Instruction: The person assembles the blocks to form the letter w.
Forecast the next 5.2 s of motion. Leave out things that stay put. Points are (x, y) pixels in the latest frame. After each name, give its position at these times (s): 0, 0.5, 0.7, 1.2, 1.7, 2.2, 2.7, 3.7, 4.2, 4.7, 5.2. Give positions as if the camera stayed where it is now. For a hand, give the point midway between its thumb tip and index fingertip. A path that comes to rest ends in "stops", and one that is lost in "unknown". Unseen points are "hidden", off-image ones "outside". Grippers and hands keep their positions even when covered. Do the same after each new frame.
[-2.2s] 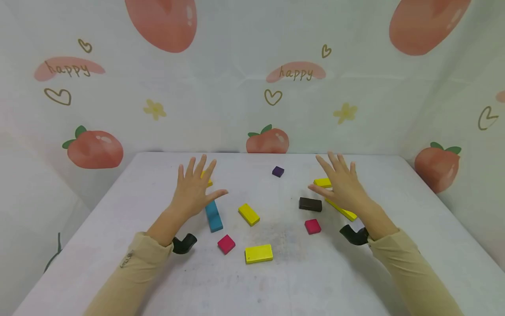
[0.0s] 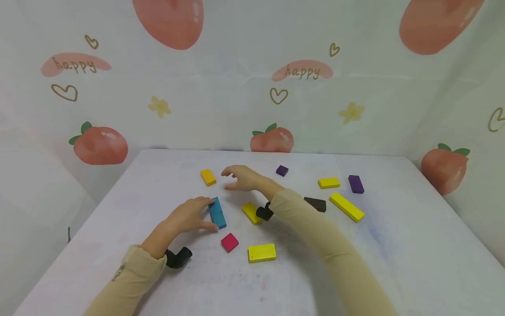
orange-yellow block: (208, 177) (208, 177) (208, 177) (207, 177) (207, 178) (207, 178) (211, 177) (218, 174) (221, 176) (221, 181) (224, 186)
long blue block: (217, 212) (217, 212) (217, 212) (217, 212) (217, 212) (217, 213) (217, 213) (222, 210) (231, 208) stops
right hand: (220, 182) (207, 179) (205, 179) (202, 178) (202, 178) (202, 178) (205, 177) (212, 175) (216, 177) (217, 183) (218, 187)

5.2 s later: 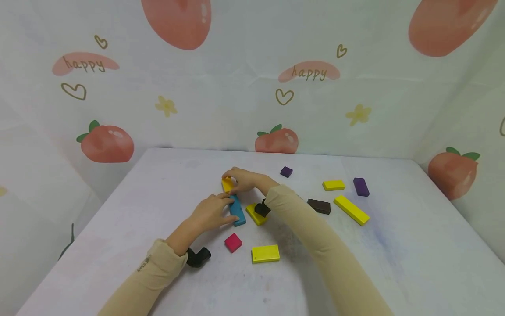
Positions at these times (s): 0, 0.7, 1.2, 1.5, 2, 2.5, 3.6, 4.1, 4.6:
red square block: (233, 242) (233, 242) (233, 242) (233, 242) (233, 242) (233, 243) (249, 228) stops
right hand: (222, 187) (225, 187) (231, 190) (239, 207) (235, 239) (233, 246) (249, 230) stops

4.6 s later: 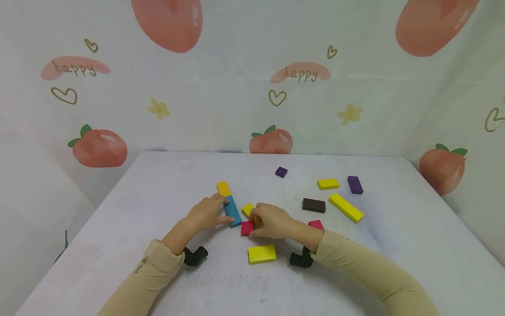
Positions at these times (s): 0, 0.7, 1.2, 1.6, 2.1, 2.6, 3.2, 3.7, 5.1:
yellow rectangular block: (249, 212) (249, 212) (249, 212) (249, 212) (253, 214) (255, 212) (261, 210) (262, 212) (262, 215)
right hand: (248, 232) (247, 233) (250, 218) (251, 214) (247, 217) (249, 214) (254, 212) (254, 215) (258, 213)

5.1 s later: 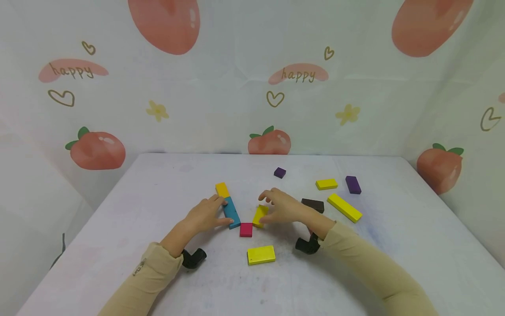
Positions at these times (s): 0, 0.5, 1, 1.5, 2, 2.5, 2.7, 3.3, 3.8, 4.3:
yellow rectangular block: (261, 255) (261, 255) (261, 255) (261, 254) (266, 249) (272, 237) (276, 230) (279, 211) (276, 201) (274, 194)
right hand: (257, 214) (263, 235) (258, 257) (256, 260) (260, 253) (267, 241) (271, 234) (276, 215) (274, 203) (273, 196)

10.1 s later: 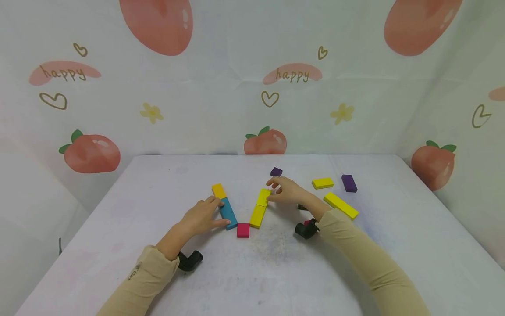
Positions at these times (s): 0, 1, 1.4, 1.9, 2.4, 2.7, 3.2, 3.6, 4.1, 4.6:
small purple square block: (276, 172) (276, 172) (276, 172) (276, 172) (277, 172) (279, 172) (280, 173) (280, 175) (279, 178) (278, 184)
right hand: (265, 193) (280, 174) (279, 174) (278, 174) (279, 174) (280, 174) (281, 175) (281, 178) (281, 180) (280, 186)

